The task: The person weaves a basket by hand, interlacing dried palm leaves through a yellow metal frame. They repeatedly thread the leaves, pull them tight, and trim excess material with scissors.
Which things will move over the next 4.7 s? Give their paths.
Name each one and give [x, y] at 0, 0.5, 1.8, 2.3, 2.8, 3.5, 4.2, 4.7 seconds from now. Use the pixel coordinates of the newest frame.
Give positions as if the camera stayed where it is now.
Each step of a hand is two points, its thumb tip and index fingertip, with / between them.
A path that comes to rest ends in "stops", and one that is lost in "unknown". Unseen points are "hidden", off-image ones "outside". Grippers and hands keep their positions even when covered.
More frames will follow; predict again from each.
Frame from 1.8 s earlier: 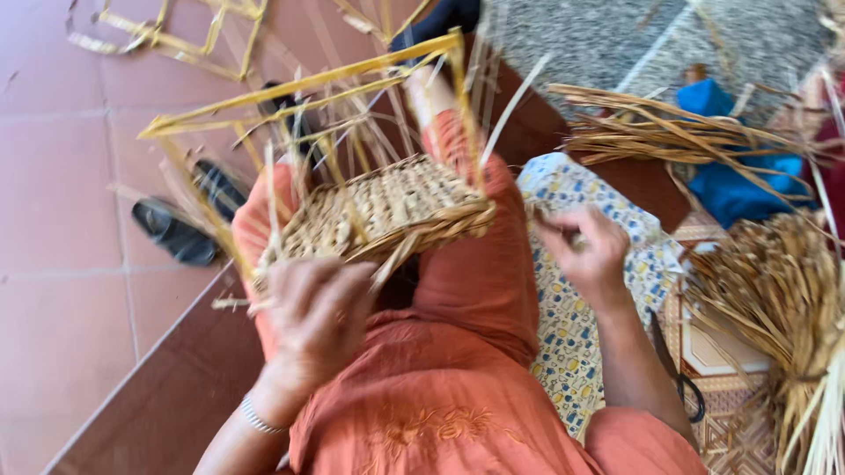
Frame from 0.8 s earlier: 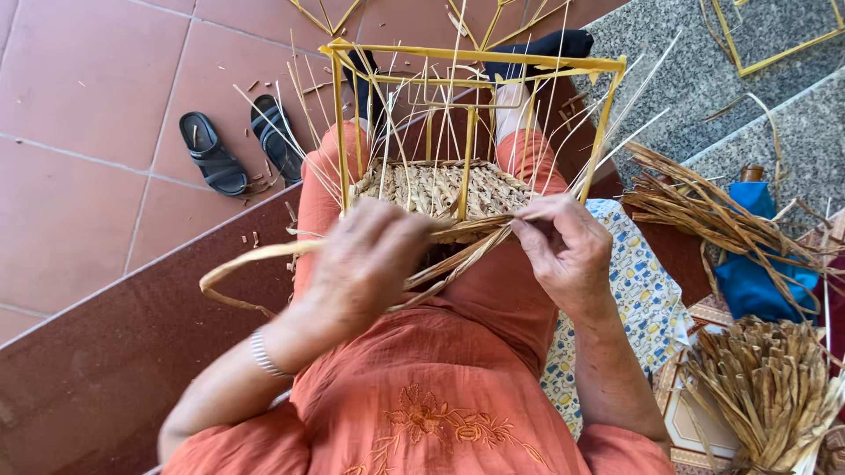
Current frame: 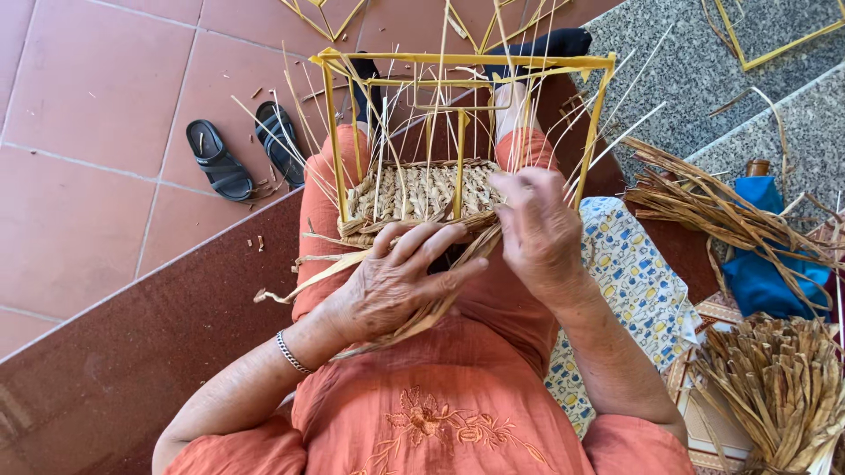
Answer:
dried palm leaf strand: [341, 264] [409, 161] hidden hidden hidden hidden hidden hidden
left hand: [447, 296]/[477, 258] [436, 224]/[433, 185] [429, 245]/[424, 232] [314, 243]/[309, 246] [391, 297]/[385, 270] [400, 265]/[410, 229] [438, 179]/[420, 168] [408, 285]/[421, 255]
right hand: [495, 207]/[500, 183] [481, 210]/[488, 195] [453, 192]/[459, 182] [451, 184]/[471, 152] [456, 216]/[443, 201] [444, 228]/[440, 207] [455, 218]/[449, 203] [435, 215]/[434, 203]

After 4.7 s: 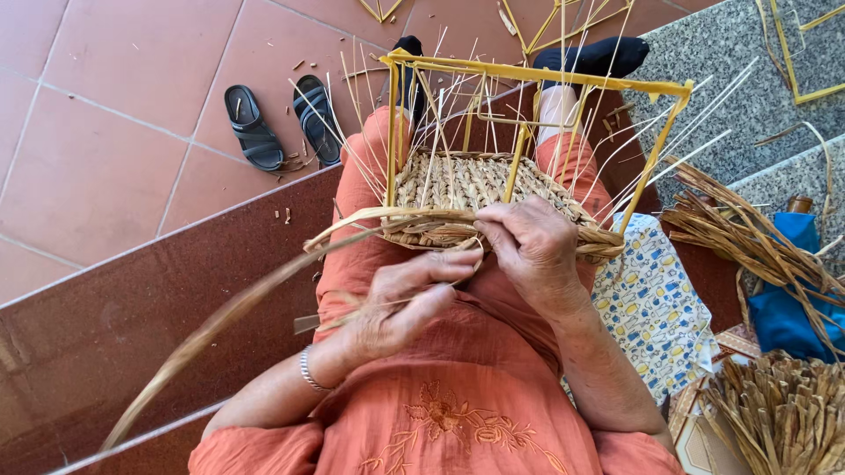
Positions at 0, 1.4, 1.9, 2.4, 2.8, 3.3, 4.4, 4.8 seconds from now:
left hand: [450, 291]/[464, 261] [449, 252]/[464, 222] [401, 211]/[433, 222] [393, 240]/[395, 228] [383, 251]/[375, 236] [390, 250]/[394, 219] [385, 243]/[426, 230] [395, 228]/[386, 222]
right hand: [480, 222]/[482, 209] [474, 224]/[477, 212] [467, 216]/[471, 204] [453, 221]/[463, 218] [457, 207]/[485, 199] [447, 238]/[441, 214] [444, 213]/[447, 207] [431, 229]/[443, 219]

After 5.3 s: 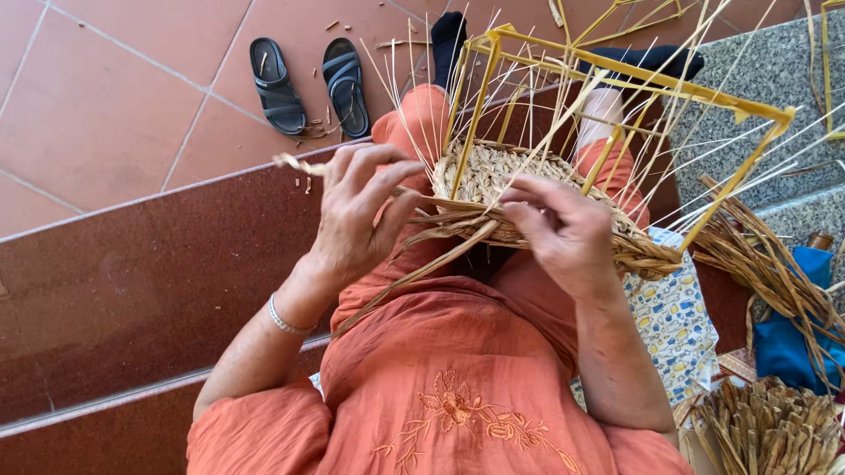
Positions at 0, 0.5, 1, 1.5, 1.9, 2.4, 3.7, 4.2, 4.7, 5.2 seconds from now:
woven basket on yellow metal frame: [570, 165] [579, 166] [573, 175] [586, 177] [579, 168] [585, 169] [555, 207] [551, 210] [579, 197] [580, 190]
black-handled scissors: hidden hidden outside outside outside outside outside outside [657, 471] [701, 390]
left hand: [404, 200]/[404, 180] [457, 270]/[468, 250] [478, 298]/[490, 286] [436, 251]/[439, 240] [435, 238]/[442, 229] [493, 244]/[505, 212] [490, 275]/[495, 266] [458, 251]/[464, 253] [498, 256]/[506, 248] [507, 229]/[511, 232]
right hand: [511, 204]/[514, 186] [591, 248]/[603, 246] [606, 273]/[616, 268] [563, 266]/[574, 257] [515, 237]/[525, 230] [538, 234]/[546, 222] [585, 429]/[586, 429] outside [611, 458]/outside [570, 363]/[622, 329]

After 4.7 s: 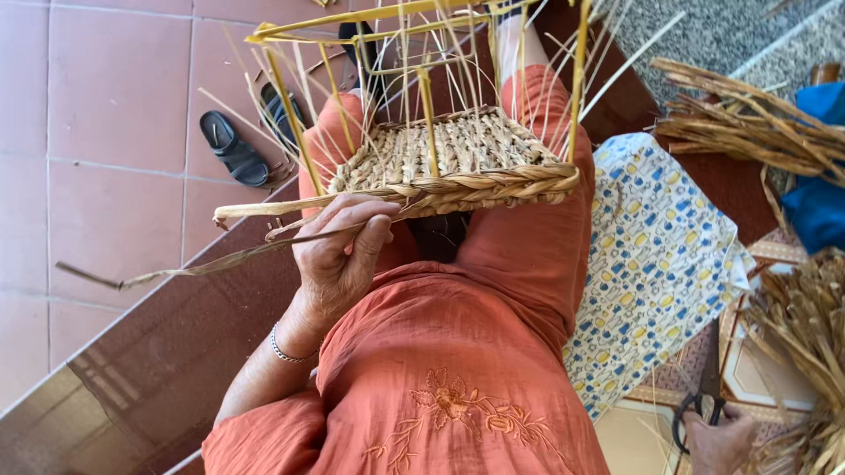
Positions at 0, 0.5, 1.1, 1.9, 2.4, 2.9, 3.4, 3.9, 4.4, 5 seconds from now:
woven basket on yellow metal frame: [442, 119] [436, 110] [435, 105] [445, 104] [449, 108] [441, 105] [443, 101] [431, 95] [402, 92] [420, 84]
black-handled scissors: [708, 389] [558, 277] [458, 222] [485, 234] [489, 234] [448, 254] [388, 235] [371, 239] [605, 251] [421, 222]
left hand: [385, 214]/[391, 203] [378, 182]/[393, 184] [415, 223]/[423, 223] [431, 189]/[420, 186] [424, 209]/[434, 188] [414, 196]/[418, 181] [344, 202]/[347, 188] [308, 202]/[335, 192] [222, 211]/[242, 185] [270, 207]/[287, 192]
right hand: [685, 390]/[732, 401] [558, 300]/[603, 243] [492, 237]/[522, 185] [546, 272]/[574, 214] [552, 278]/[566, 221] [547, 290]/[552, 225] [584, 294]/[571, 219] [577, 299]/[578, 217] [636, 254]/[665, 248] [605, 178]/[603, 171]

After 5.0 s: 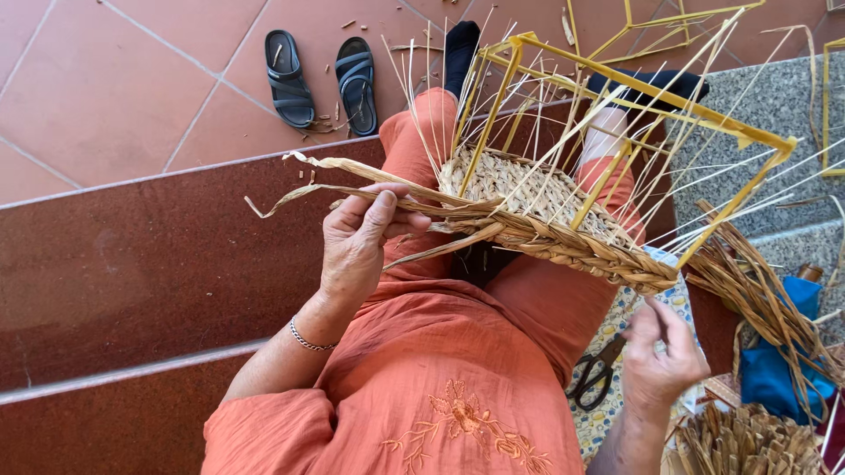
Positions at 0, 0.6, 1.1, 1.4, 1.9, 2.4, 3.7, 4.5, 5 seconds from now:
woven basket on yellow metal frame: [581, 174] [583, 172] [584, 172] [585, 172] [587, 174] [584, 167] [582, 176] [558, 204] [530, 192]
left hand: [385, 199]/[405, 192] [405, 198]/[422, 190] [465, 261]/[454, 230] [483, 238]/[491, 215] [467, 262]/[466, 225] [427, 234]/[441, 214] [403, 154]/[423, 174] [327, 166]/[342, 158] [302, 179]/[301, 155]
right hand: [650, 301]/[651, 295] [515, 212]/[520, 192] [507, 218]/[516, 195] [504, 219]/[510, 208] [508, 203]/[529, 173] [478, 229]/[477, 203] [499, 208]/[496, 192] [711, 321]/[717, 311] [704, 302]/[702, 290]

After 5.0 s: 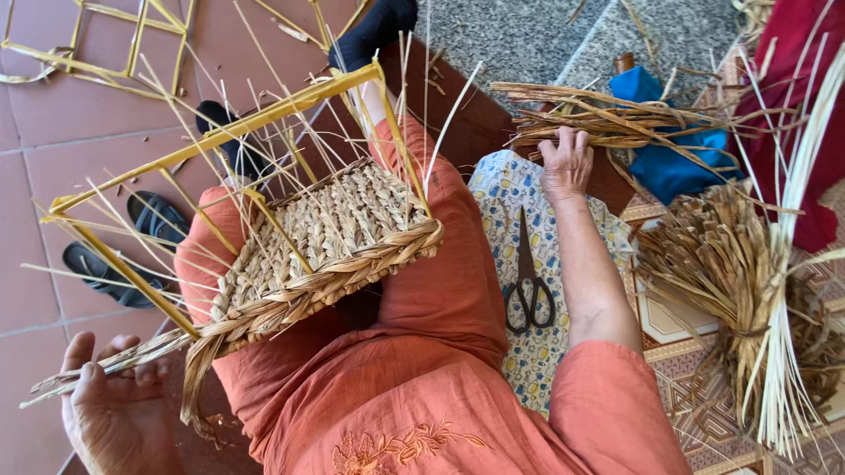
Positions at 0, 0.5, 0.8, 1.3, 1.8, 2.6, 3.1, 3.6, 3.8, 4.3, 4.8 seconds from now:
woven basket on yellow metal frame: [291, 211] [287, 209] [287, 209] [257, 175] [254, 173] [245, 175] [254, 173] [238, 157] [252, 54] [267, 141] [274, 167]
dried palm leaf strand: hidden [581, 251] [407, 320] outside [107, 349] [85, 355] [86, 370] hidden hidden hidden hidden
left hand: [98, 374]/[90, 351] [189, 402]/[188, 393] [322, 354]/[300, 332] outside [206, 261]/[198, 259] [219, 299]/[199, 287] [209, 301]/[190, 281] [107, 297]/[83, 294] [167, 295]/[154, 284] [174, 242]/[133, 229] [277, 242]/[270, 229]
right hand: [547, 145]/[536, 138] [457, 260]/[468, 255] [313, 358]/[313, 337] [231, 265]/[210, 261] [234, 258]/[216, 247] [229, 255]/[216, 241] [237, 256]/[229, 245] [232, 222]/[238, 213] [243, 83]/[256, 63] [433, 101]/[428, 85] [424, 154]/[409, 136]

